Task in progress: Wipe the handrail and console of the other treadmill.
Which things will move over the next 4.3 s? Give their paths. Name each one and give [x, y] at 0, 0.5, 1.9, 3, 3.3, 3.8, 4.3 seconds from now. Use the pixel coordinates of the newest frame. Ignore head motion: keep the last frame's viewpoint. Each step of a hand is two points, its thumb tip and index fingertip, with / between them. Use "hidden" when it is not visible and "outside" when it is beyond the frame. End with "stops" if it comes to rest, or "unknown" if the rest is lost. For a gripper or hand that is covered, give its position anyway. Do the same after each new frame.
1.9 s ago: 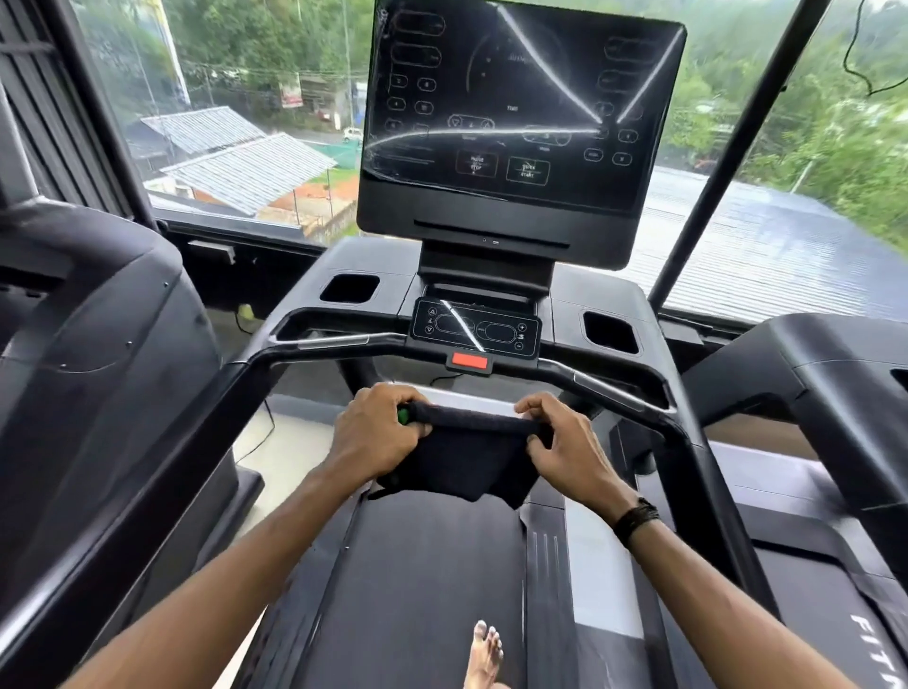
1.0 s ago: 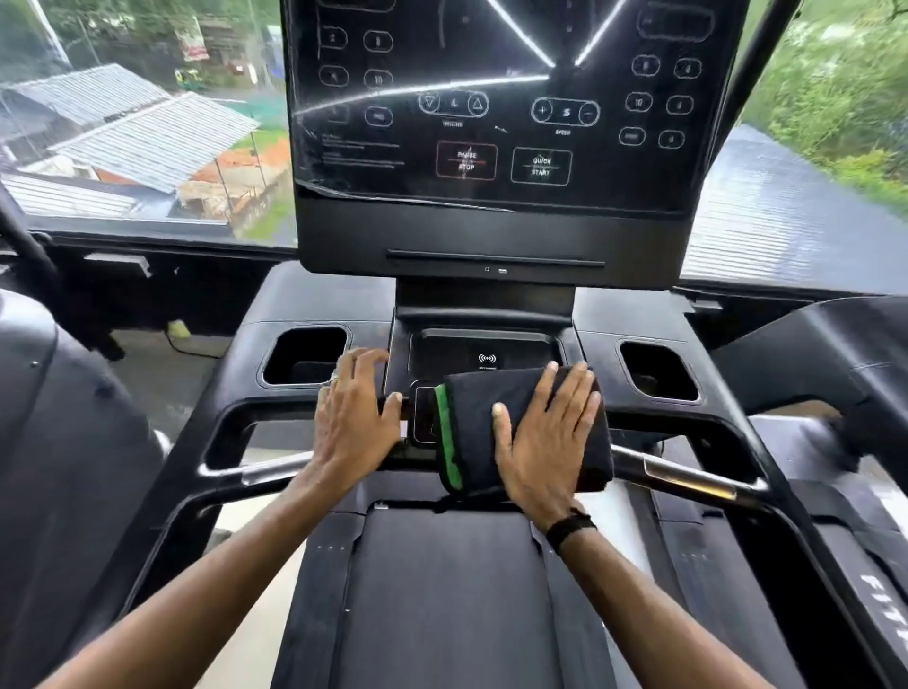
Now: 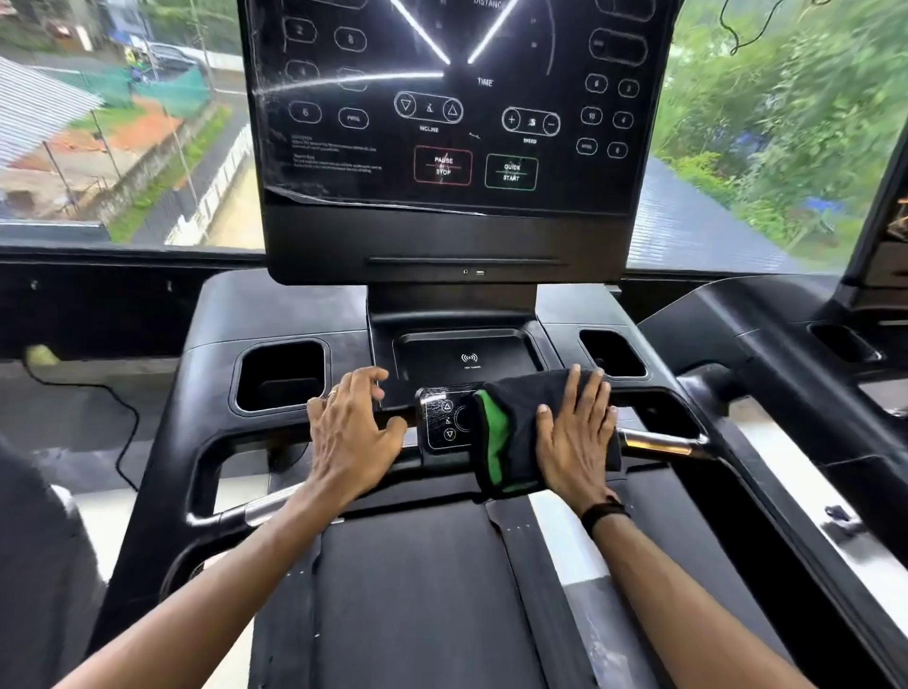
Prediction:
dark cloth with green trim: [539, 432] [442, 442] [588, 462] [521, 425] [539, 426] [581, 424] [626, 432]
left hand: [397, 419]/[387, 378] [404, 421]/[389, 412] [623, 442]/[593, 415] [409, 366]/[395, 358] [407, 364]/[393, 355] [406, 370]/[394, 361] [425, 368]/[416, 365]
right hand: [545, 407]/[579, 373] [412, 420]/[449, 370] [588, 375]/[605, 347] [444, 422]/[460, 372] [467, 416]/[485, 368] [513, 402]/[532, 358] [574, 344]/[571, 336]

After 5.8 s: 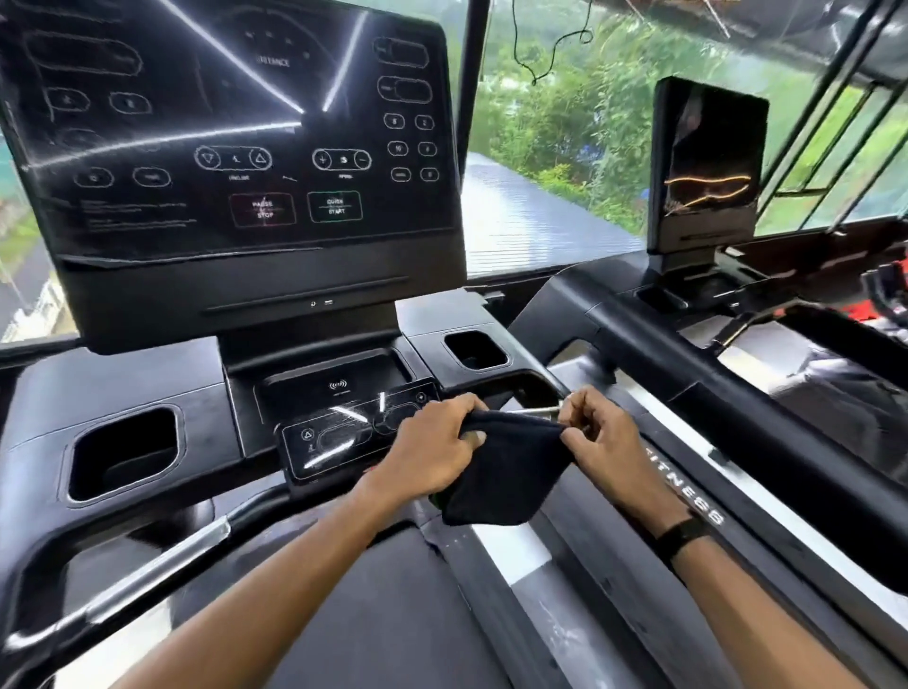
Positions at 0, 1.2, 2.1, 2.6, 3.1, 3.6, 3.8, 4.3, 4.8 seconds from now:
dark cloth with green trim: [504, 463] outside outside outside outside outside [884, 513] outside [879, 503]
left hand: [481, 434]/[491, 422] outside outside outside outside/[882, 487] outside/[904, 484] [890, 489]/[842, 472] outside/[872, 526] outside/[877, 462]
right hand: [568, 436]/[566, 431] outside outside outside outside [896, 458]/[853, 465] [886, 458]/[841, 473] [881, 466]/[841, 467] [903, 456]/[852, 470]

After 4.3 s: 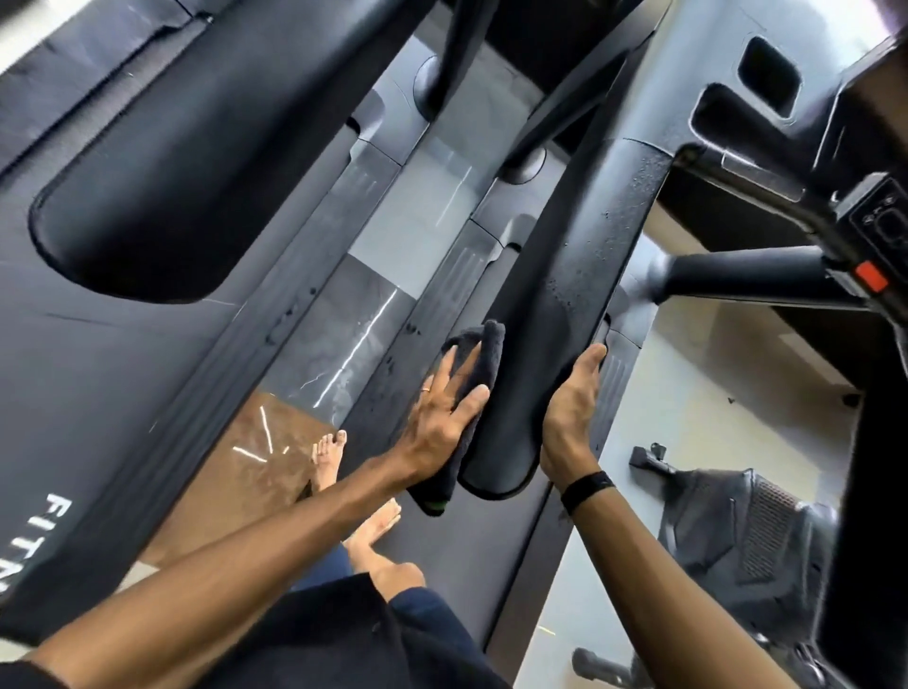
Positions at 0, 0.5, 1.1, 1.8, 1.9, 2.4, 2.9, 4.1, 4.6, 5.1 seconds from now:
dark cloth with green trim: [461, 409] [529, 349] [536, 286] [509, 349] [528, 332] [573, 244] [531, 264] [604, 181] [594, 171] [608, 202]
left hand: [488, 394]/[488, 348] [573, 383]/[600, 337] [577, 265]/[561, 225] [543, 357]/[561, 307] [568, 346]/[589, 296] [636, 245]/[639, 198] [574, 216]/[544, 210] [664, 189]/[677, 147] [645, 142]/[616, 128] [652, 164]/[631, 129]
right hand: [596, 344]/[583, 340] [628, 358]/[576, 332] [616, 337]/[603, 339] [604, 335]/[603, 324] [604, 334]/[608, 320] [604, 335]/[611, 320] [597, 333]/[611, 322] [701, 190]/[692, 194] unknown

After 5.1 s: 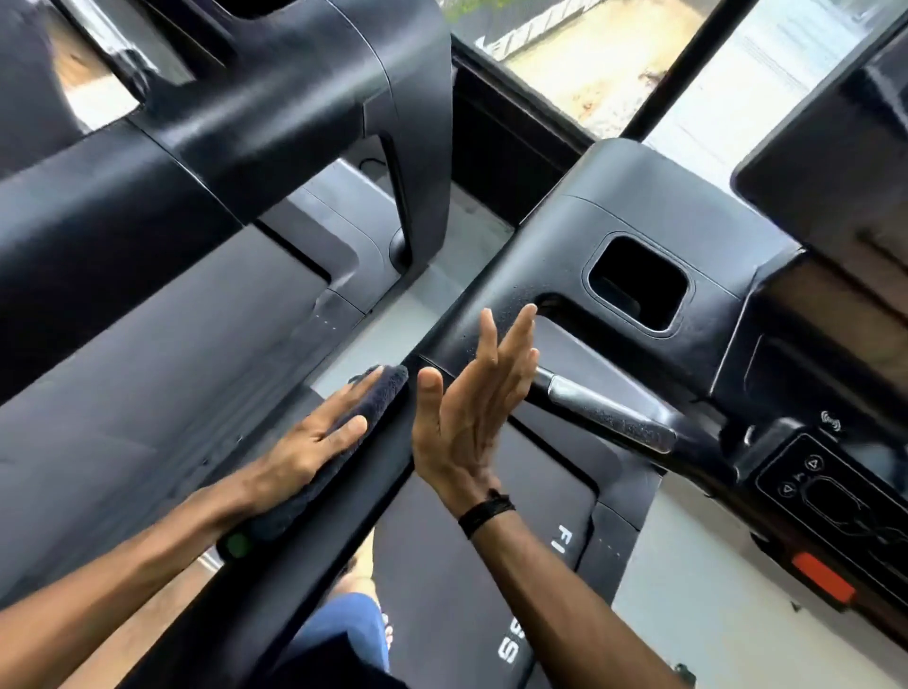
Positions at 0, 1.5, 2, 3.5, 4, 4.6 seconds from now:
dark cloth with green trim: [319, 462] [395, 369] [495, 279] [538, 232] [483, 281] [519, 234]
left hand: [381, 414]/[393, 355] [438, 337]/[454, 303] [554, 291]/[572, 256] [571, 207]/[565, 190] [511, 280]/[526, 242] [542, 210]/[535, 205]
right hand: [434, 365]/[488, 321] [491, 395]/[535, 382] [490, 389]/[533, 377] [613, 261]/[625, 243] [607, 264]/[615, 252] [611, 260]/[617, 243]

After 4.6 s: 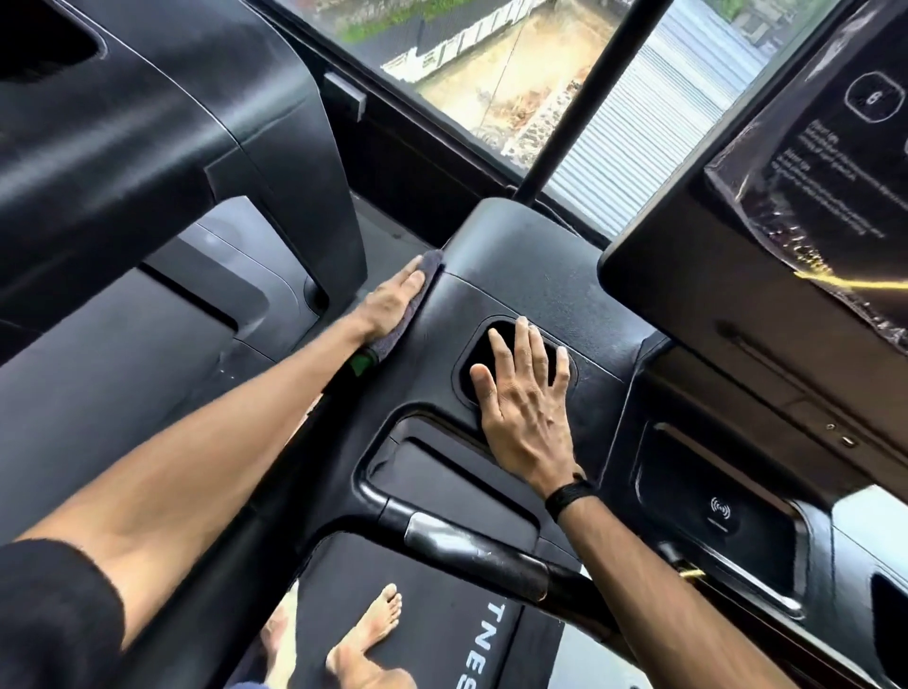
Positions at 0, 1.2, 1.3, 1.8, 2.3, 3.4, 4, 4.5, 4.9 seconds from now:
dark cloth with green trim: [400, 310] [467, 237] [453, 246] [446, 273] [468, 235] [555, 246] [562, 271] [592, 418] [499, 403]
left hand: [420, 286]/[418, 274] [493, 206]/[491, 199] [476, 218]/[473, 211] [496, 290]/[521, 265] [488, 208]/[483, 192] [457, 268]/[448, 227] [465, 280]/[462, 243] stops
right hand: [479, 365]/[496, 331] [461, 374]/[492, 338] [462, 373]/[493, 339] [462, 372]/[493, 337] [464, 367]/[493, 335] [509, 228]/[534, 206] [537, 262]/[565, 230] [525, 412]/[564, 371] [417, 393]/[475, 350]

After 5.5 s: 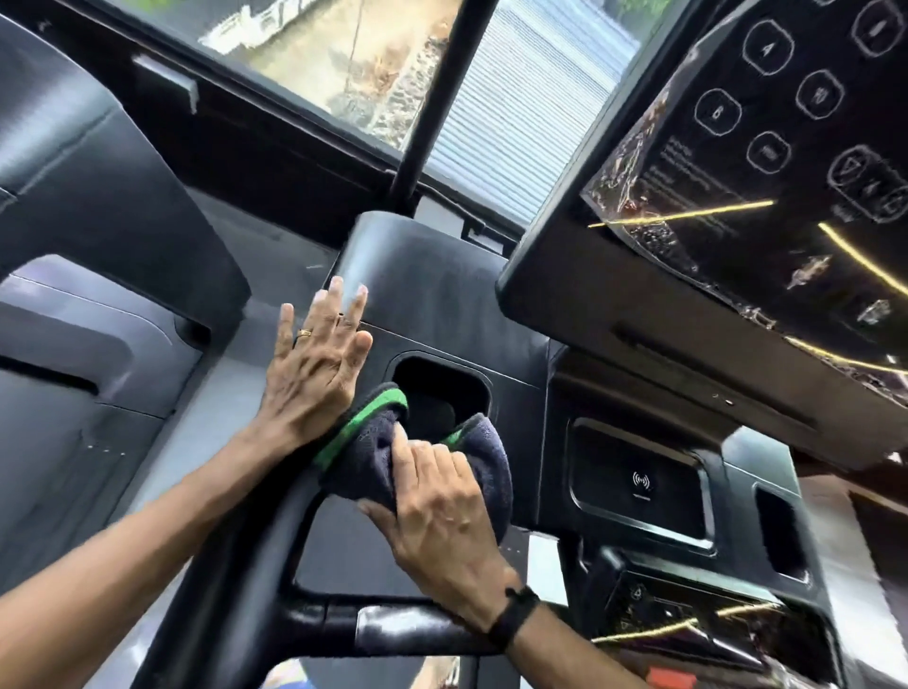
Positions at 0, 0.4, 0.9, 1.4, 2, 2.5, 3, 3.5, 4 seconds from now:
dark cloth with green trim: [418, 457] [504, 470] [511, 471] outside [309, 639] [320, 642] [329, 627] [383, 626] [450, 641]
left hand: [363, 335]/[356, 287] [364, 359]/[347, 302] [286, 583]/[263, 470] outside/[216, 543] outside/[108, 650] outside/[207, 599] outside/[225, 598] [252, 688]/[237, 610] [251, 682]/[235, 603]
right hand: [370, 492]/[410, 428] [463, 475]/[511, 427] [494, 473]/[501, 455] outside [318, 650]/[324, 567] [298, 685]/[332, 620] [352, 649]/[362, 604] [408, 634]/[412, 595] [468, 677]/[478, 619]

